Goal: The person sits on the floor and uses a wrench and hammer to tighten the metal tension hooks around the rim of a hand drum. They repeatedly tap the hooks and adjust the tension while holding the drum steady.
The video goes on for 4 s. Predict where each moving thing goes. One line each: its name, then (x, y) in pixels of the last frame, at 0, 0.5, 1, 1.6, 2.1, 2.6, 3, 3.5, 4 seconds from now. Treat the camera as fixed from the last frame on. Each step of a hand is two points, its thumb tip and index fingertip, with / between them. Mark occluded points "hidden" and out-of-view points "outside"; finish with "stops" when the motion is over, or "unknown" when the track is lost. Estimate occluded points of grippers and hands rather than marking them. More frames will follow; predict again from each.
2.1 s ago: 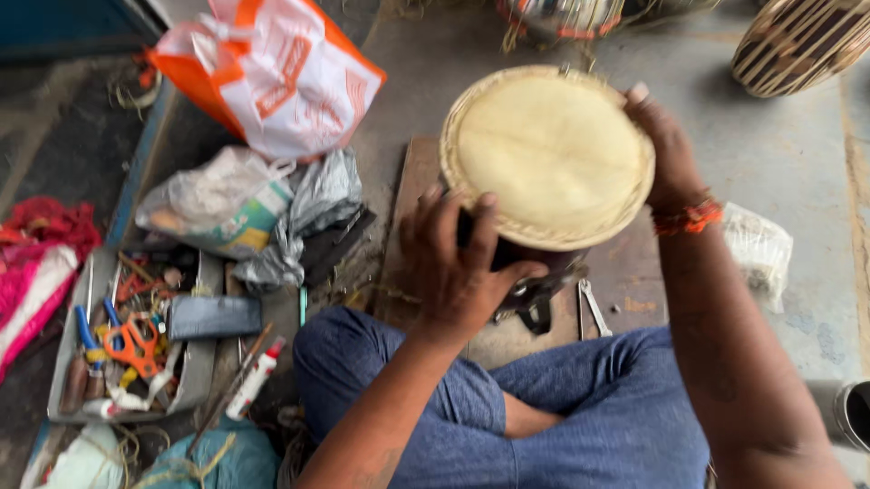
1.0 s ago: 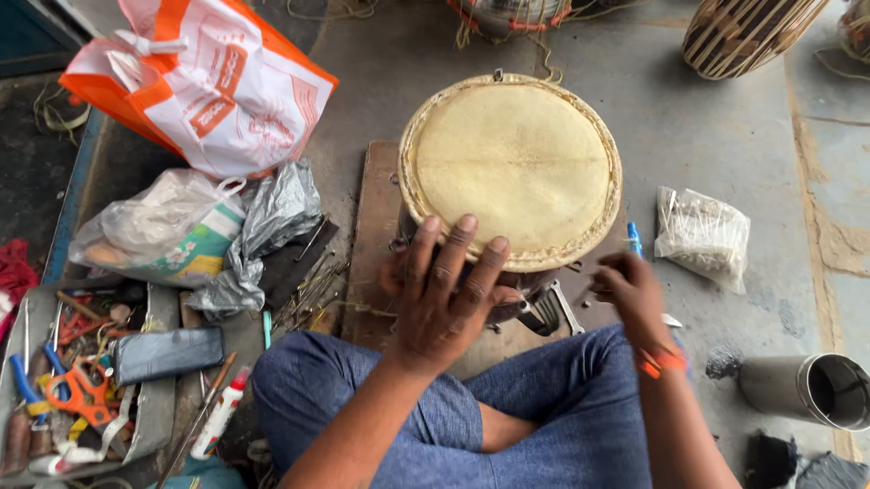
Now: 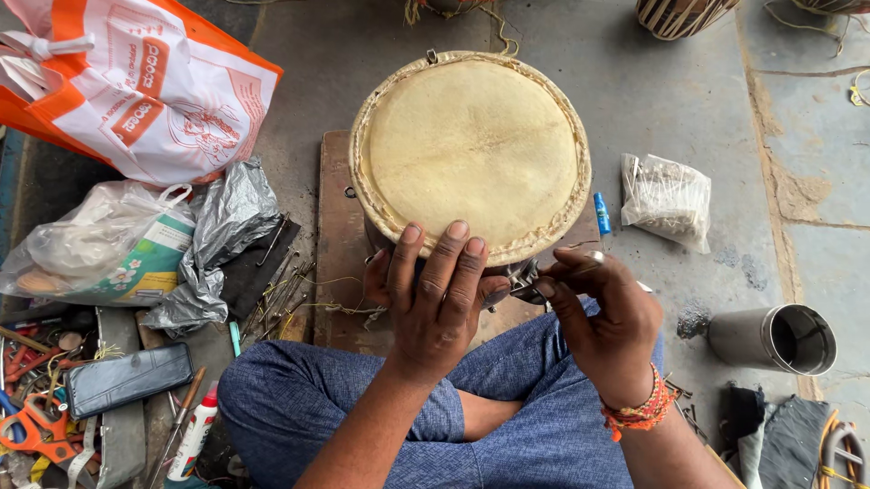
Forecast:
metal tension hook: (533, 278) (518, 281) (519, 282) (513, 279) (513, 283) (516, 286) stops
left hand: (507, 284)/(481, 250) (510, 286)/(486, 254) (500, 280)/(485, 255) (495, 277)/(478, 247) (496, 281)/(479, 254) (496, 280)/(482, 260) (491, 279)/(483, 259) stops
right hand: (549, 280)/(563, 252) (536, 279)/(551, 260) (533, 275)/(547, 265) (529, 280)/(535, 263) (526, 280)/(532, 270) (527, 282)/(535, 278) (525, 285)/(534, 276) stops

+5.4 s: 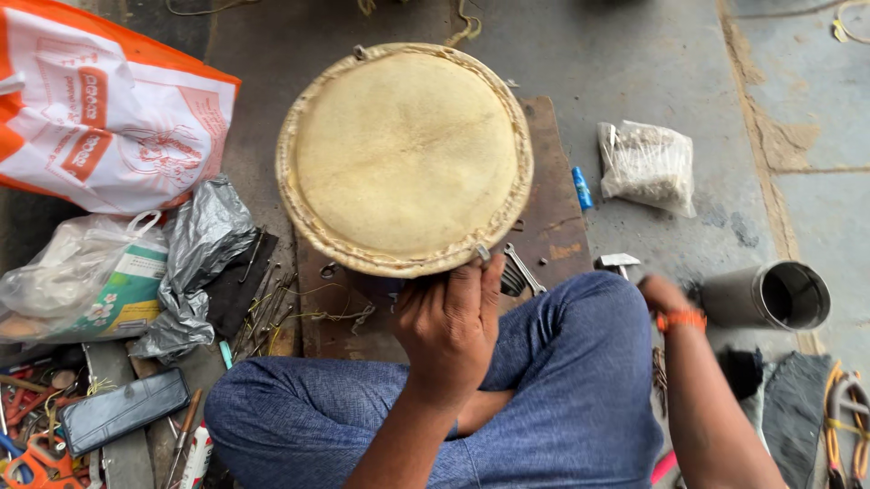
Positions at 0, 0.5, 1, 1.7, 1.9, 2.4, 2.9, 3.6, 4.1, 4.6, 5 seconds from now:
hand drum with pale skin head: (405, 174) (440, 163) (436, 163) (416, 172) (414, 172) (405, 170) stops
small steel hammer: (621, 266) (622, 240) (624, 193) (651, 215) (587, 218) (637, 261) (635, 271) stops
left hand: (502, 256)/(482, 247) (531, 256)/(512, 224) (524, 260)/(508, 223) (507, 257)/(488, 253) (503, 256)/(485, 253) (498, 261)/(479, 255) (491, 262)/(472, 270) (491, 256)/(474, 261) stops

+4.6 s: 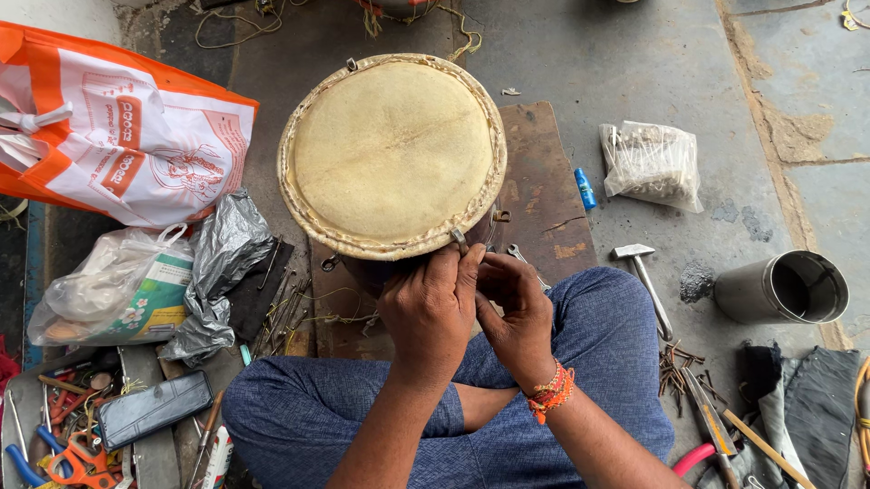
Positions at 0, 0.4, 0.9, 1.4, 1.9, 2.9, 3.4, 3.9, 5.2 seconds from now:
hand drum with pale skin head: (393, 171) (394, 171) (395, 171) (416, 168) (431, 164) (397, 171) (399, 170) (398, 171) (383, 172)
metal tension hook: (458, 238) (461, 238) (462, 236) (481, 223) (497, 212) (463, 234) (464, 233) (463, 231) (444, 248)
left hand: (480, 248)/(463, 251) (481, 247)/(464, 250) (481, 246)/(463, 246) (490, 243)/(480, 253) (505, 231)/(487, 236) (483, 244)/(465, 247) (483, 244)/(464, 250) (479, 242)/(464, 244) (467, 253)/(453, 253)
right hand: (469, 293)/(487, 255) (472, 290)/(485, 254) (475, 285)/(490, 250) (492, 277)/(502, 248) (501, 260)/(517, 245) (550, 234)/(542, 228) (526, 240)/(535, 227) (482, 281)/(495, 270) (518, 261)/(525, 248)

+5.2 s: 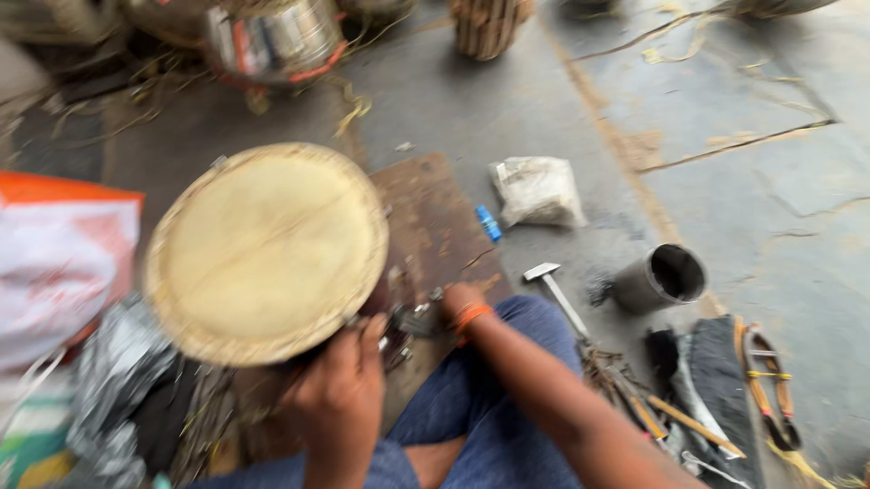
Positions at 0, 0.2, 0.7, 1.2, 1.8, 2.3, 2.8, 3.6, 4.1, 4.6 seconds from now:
metal tension hook: (353, 322) (328, 334) (352, 346) (351, 341) (330, 347) (348, 342) stops
silver wrench: hidden hidden hidden hidden (397, 359) (377, 440) (389, 387) (388, 385) (374, 449) (437, 314)
left hand: (378, 323)/(364, 325) (358, 328)/(342, 332) (370, 350)/(359, 358) (368, 349)/(358, 347) (357, 347)/(342, 348) (369, 347)/(356, 350) stops
right hand: (443, 305)/(447, 290) (439, 293)/(444, 287) (452, 293)/(452, 302) (369, 424)/(359, 417) (423, 363)/(417, 368) (387, 459)/(380, 441) (406, 384)/(397, 394) (407, 387)/(399, 388) (373, 467)/(382, 449) (456, 329)/(463, 341)

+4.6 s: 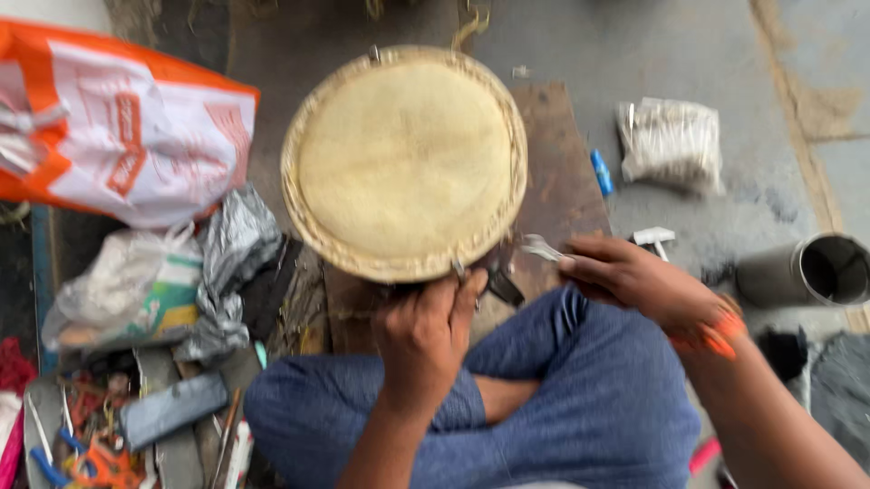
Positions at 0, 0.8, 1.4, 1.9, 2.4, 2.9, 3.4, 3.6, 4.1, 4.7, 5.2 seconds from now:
silver wrench: (555, 254) (513, 309) (504, 347) (495, 383) (499, 312) (506, 307) (514, 301) (490, 379) (505, 309) (506, 342) (507, 371)
right hand: (562, 275)/(563, 289) (537, 311)/(537, 328) (441, 336)/(426, 316) (495, 393)/(492, 394) (521, 320)/(514, 317) (434, 357)/(425, 329) (533, 305)/(530, 324) (492, 391)/(485, 391) (513, 317)/(510, 338) (445, 331)/(430, 320) (521, 368)/(505, 385)

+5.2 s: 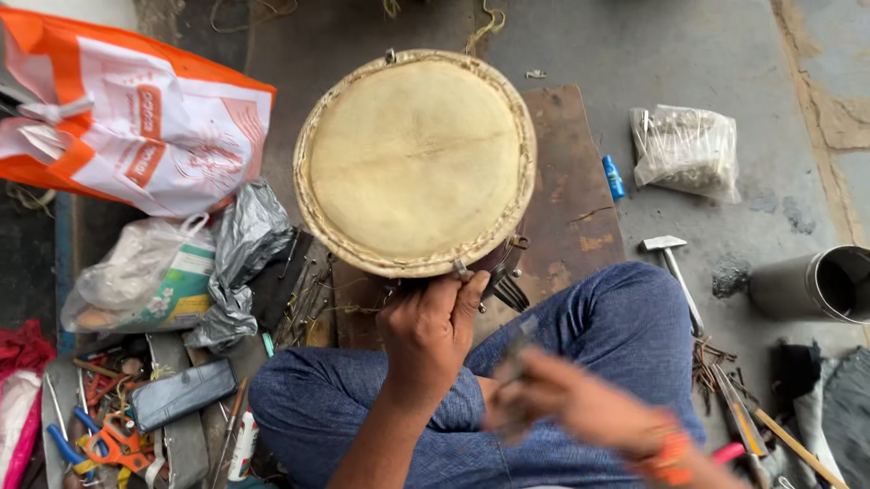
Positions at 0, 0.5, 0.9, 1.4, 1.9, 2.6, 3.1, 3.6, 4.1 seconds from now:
silver wrench: (511, 374) (510, 310) (458, 382) (483, 351) (507, 319) (512, 311) (510, 321) (509, 331) (495, 333)
right hand: (526, 370)/(509, 387) (512, 318)/(517, 347) (458, 385)/(444, 372) (442, 354)/(426, 354) (529, 327)/(521, 330) (524, 325)/(522, 337) (440, 340)/(422, 325) (529, 349)/(514, 349) (499, 332)/(483, 324)

